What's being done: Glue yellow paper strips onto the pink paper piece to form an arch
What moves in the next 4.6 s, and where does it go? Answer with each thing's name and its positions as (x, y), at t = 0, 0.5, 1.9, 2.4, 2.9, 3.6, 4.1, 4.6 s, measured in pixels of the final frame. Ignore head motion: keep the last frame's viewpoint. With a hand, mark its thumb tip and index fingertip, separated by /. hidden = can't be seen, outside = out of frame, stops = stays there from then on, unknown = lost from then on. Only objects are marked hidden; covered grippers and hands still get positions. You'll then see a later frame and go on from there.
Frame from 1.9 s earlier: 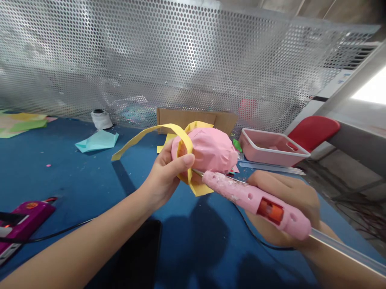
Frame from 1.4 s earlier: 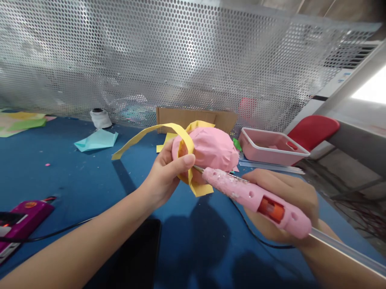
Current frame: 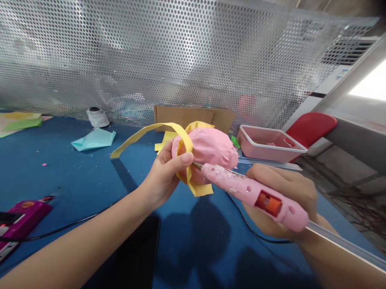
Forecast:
pink paper piece with yellow trim: (204, 152) (204, 152) (204, 150) (199, 147) (185, 145) (191, 155) (186, 151) (188, 151)
long yellow paper strip: (160, 125) (161, 125) (164, 127) (160, 128) (138, 146) (156, 159) (288, 85) (223, 146)
pink hot glue gun: (254, 194) (252, 195) (252, 190) (256, 187) (257, 185) (276, 203) stops
left hand: (194, 155)/(192, 143) (193, 155)/(191, 145) (195, 158)/(194, 143) (199, 166)/(189, 145) (192, 162)/(181, 154) (206, 172)/(196, 155) (197, 171)/(187, 157) (201, 172)/(186, 160)
right hand: (238, 189)/(254, 197) (243, 187)/(263, 205) (243, 185)/(250, 191) (245, 185)/(244, 181) (277, 198)/(267, 196) (207, 153)/(215, 171) (224, 129)/(222, 145) (197, 161)/(198, 162)

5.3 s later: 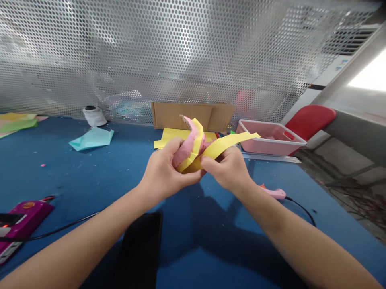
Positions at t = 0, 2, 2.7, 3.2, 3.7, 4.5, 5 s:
pink paper piece with yellow trim: (190, 147) (180, 140) (190, 153) stops
long yellow paper strip: (226, 142) (214, 139) (215, 157) stops
pink hot glue gun: (273, 193) (256, 190) (249, 182) (239, 171) (240, 172) (244, 174) (246, 175)
left hand: (203, 169)/(184, 159) (197, 157)/(175, 152) (204, 173)/(187, 162) (201, 175)/(186, 167) (202, 175)/(184, 167) (203, 175)/(186, 165) (203, 175)/(192, 160)
right hand: (203, 160)/(205, 164) (273, 199)/(257, 187) unknown

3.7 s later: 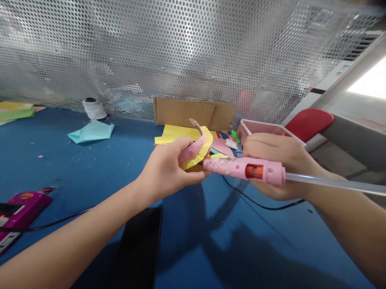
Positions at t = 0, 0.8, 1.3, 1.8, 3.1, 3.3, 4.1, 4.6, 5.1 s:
pink paper piece with yellow trim: (196, 150) (195, 150) (195, 151) (197, 152) (195, 151) (194, 151) (190, 146) (180, 140) (194, 141)
long yellow paper strip: (218, 156) (219, 156) (218, 156) (220, 159) (216, 156) (215, 156) (202, 159) (202, 141) (224, 152)
pink hot glue gun: (245, 169) (249, 171) (251, 172) hidden (254, 172) (252, 171) (242, 165) (271, 181) (269, 201)
left hand: (205, 171)/(188, 162) (206, 171)/(190, 160) (207, 171)/(195, 156) (207, 175)/(191, 164) (206, 171)/(196, 156) (206, 170)/(194, 155) (205, 166)/(187, 156) (199, 151)/(176, 147) (208, 166)/(191, 148)

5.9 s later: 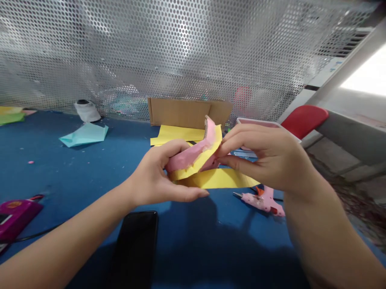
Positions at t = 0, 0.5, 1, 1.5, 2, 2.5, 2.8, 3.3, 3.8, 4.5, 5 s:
pink paper piece with yellow trim: (197, 154) (203, 156) (202, 154) (200, 153) (195, 146) (190, 157) (203, 168) (208, 198) (207, 204) (211, 203) (216, 201)
long yellow paper strip: (224, 178) (224, 180) (224, 175) (224, 172) (221, 163) (206, 141) (206, 139) (196, 169) (193, 169) (200, 167) (206, 167)
left hand: (205, 195)/(197, 166) (205, 193)/(202, 166) (210, 186)/(205, 160) (206, 185)/(201, 161) (207, 180)/(192, 155) (194, 142)/(193, 140) (199, 158)/(202, 156) (219, 212)/(214, 201) (219, 219)/(218, 212) (196, 254)/(181, 259) (189, 215)/(184, 209)
right hand: (221, 155)/(220, 163) (232, 158)/(221, 166) (240, 159)/(217, 166) (241, 151)/(218, 162) (249, 148)/(230, 152) (211, 147)/(211, 155) (210, 143)/(211, 146) (208, 182)/(210, 189) (215, 186)/(211, 193) (220, 184)/(218, 186) (228, 185)/(225, 187)

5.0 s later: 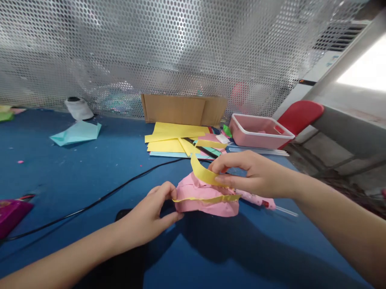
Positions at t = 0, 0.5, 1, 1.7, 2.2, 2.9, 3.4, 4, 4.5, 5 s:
pink paper piece with yellow trim: (206, 197) (200, 199) (207, 199) (215, 202) (211, 204) (214, 206) (213, 206) (212, 205) (209, 205) (200, 199)
long yellow paper strip: (195, 163) (190, 169) (196, 150) (102, 181) (141, 163) (143, 160) (140, 162) (142, 162) (138, 164) (165, 173)
left hand: (181, 211)/(175, 205) (189, 180)/(199, 167) (198, 179)/(192, 188) (198, 191)/(194, 195) (194, 184)/(190, 194) (201, 184)/(192, 196) (206, 184)/(192, 197) (202, 185)/(193, 196) (198, 184)/(195, 179) unknown
right hand: (216, 180)/(214, 182) (212, 176)/(205, 180) (212, 181)/(212, 181) (218, 182)/(217, 187) (217, 184)/(218, 189) (217, 181)/(217, 188) (213, 183)/(212, 188) (215, 180)/(211, 185) (212, 182)/(207, 189) (211, 180)/(210, 188)

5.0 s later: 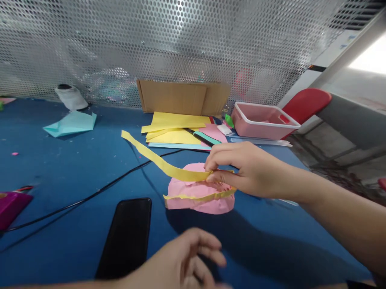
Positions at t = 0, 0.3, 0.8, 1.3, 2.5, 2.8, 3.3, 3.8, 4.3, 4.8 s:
pink paper piece with yellow trim: (200, 192) (188, 179) (177, 115) (178, 118) (189, 129) (191, 130) (193, 131) (189, 123) (190, 120) (184, 122)
long yellow paper strip: (162, 165) (175, 142) (205, 107) (203, 118) (237, 85) (240, 84) (251, 70) (212, 129) (212, 130) (211, 133)
right hand: (211, 172)/(210, 180) (210, 166)/(217, 172) (203, 134)/(207, 143) (196, 140)/(202, 151) (213, 123)/(217, 132) (215, 125)/(221, 136) (215, 121)/(216, 134) (196, 150)/(192, 154) (192, 151)/(193, 158) (192, 150)/(191, 155)

